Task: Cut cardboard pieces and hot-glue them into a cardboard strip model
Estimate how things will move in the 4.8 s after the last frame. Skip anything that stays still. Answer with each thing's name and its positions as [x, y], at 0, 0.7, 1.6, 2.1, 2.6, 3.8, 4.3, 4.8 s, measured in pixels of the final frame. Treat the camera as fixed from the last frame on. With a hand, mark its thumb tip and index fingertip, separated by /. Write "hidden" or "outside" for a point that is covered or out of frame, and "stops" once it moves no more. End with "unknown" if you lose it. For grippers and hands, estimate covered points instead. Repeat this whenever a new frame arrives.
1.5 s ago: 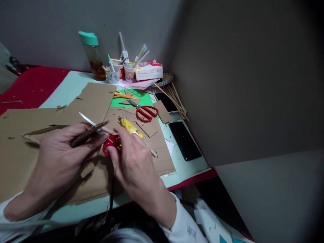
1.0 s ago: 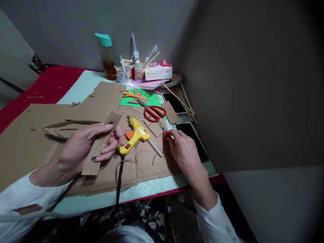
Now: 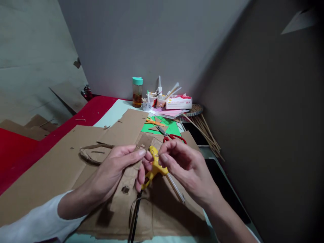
cardboard strip with two holes: [132, 174] [141, 168] [143, 171] [142, 172] [139, 175] [137, 175] [138, 182] [122, 186]
thin cardboard sliver: [156, 155] [150, 164] [149, 164] [149, 165] [149, 167] hidden hidden [149, 167]
left hand: [149, 150]/[150, 165] [153, 165]/[147, 176] [149, 161]/[147, 183] [150, 164]/[147, 190] [149, 166]/[147, 176] [144, 167]/[140, 179] [149, 169]/[139, 173] [146, 154]/[145, 163]
right hand: [163, 156]/[163, 161] [155, 162]/[154, 163] [155, 162]/[158, 153] [152, 164]/[156, 153] [149, 166]/[154, 153] [153, 169]/[156, 167] [144, 188]/[134, 188] [153, 164]/[152, 166]

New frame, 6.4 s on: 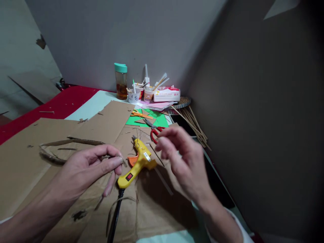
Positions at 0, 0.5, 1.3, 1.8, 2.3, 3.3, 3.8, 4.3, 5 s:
small red-handled scissors: hidden [171, 154] [170, 166] [170, 164] [174, 161] [135, 183] [134, 184] stops
thin cardboard sliver: [125, 162] [117, 154] [112, 152] [114, 151] [114, 156] [115, 155] stops
left hand: [127, 158]/[121, 168] [118, 149]/[113, 158] [111, 144]/[111, 156] [116, 149]/[112, 160] [117, 152]/[111, 163] [115, 149]/[114, 158] [116, 149]/[114, 158] [115, 148]/[115, 157] [121, 150]/[114, 159]
right hand: [157, 140]/[155, 142] [176, 163]/[175, 163] [178, 164]/[176, 162] [186, 166]/[179, 167] [179, 168]/[175, 164] [125, 204]/[123, 186] [131, 200]/[124, 186] [125, 201]/[122, 184] [129, 194]/[122, 184]

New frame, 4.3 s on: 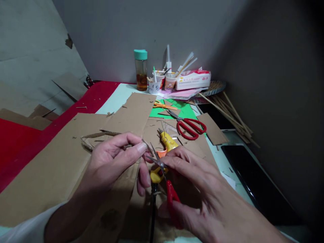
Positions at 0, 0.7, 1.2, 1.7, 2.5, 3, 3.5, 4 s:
small red-handled scissors: [169, 184] [169, 183] [171, 180] [173, 179] [172, 181] [171, 182] [173, 178] [187, 160]
thin cardboard sliver: [149, 150] [150, 151] [150, 150] [150, 149] [154, 155] [156, 156] stops
left hand: [148, 144]/[150, 154] [156, 147]/[149, 157] [152, 146]/[151, 159] [153, 146]/[150, 159] [158, 151]/[154, 163] [159, 153]/[155, 166] [160, 154]/[155, 167] [159, 153]/[156, 169]
right hand: [163, 201]/[158, 183] [167, 194]/[159, 183] [173, 189]/[168, 188] [176, 185]/[169, 190] [177, 189]/[167, 190] [174, 189]/[164, 186] [172, 184]/[165, 185] [173, 170]/[175, 149]

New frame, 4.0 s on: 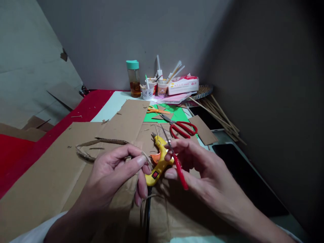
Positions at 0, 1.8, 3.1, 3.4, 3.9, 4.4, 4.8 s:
small red-handled scissors: [176, 161] [185, 157] [213, 163] [211, 170] [210, 168] [205, 167] [197, 161]
cardboard strip with two holes: [122, 209] hidden [133, 178] [132, 184] [135, 195] [130, 199] [122, 186]
right hand: [163, 170]/[165, 151] [179, 162]/[178, 155] [208, 167]/[205, 157] [213, 176]/[205, 165] [211, 172]/[207, 169] [211, 171]/[206, 174] [209, 168]/[201, 173]

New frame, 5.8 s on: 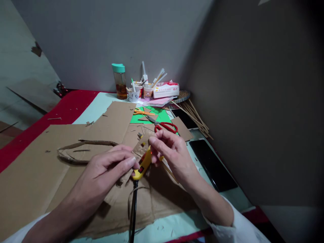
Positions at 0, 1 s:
cardboard strip with two holes: [133, 159] [102, 140]
left hand: [136, 157]/[140, 172] [113, 133]/[116, 138]
right hand: [148, 136]/[153, 145] [147, 165]/[143, 171]

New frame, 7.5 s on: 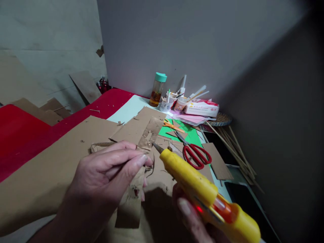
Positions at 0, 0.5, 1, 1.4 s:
cardboard strip with two holes: [139, 170] [123, 152] [116, 134] [143, 173]
yellow hot glue gun: hidden [183, 180] [158, 207] [159, 207]
left hand: [145, 155]/[153, 166] [132, 138]/[139, 151] [123, 126]/[131, 131] [155, 161]/[162, 178]

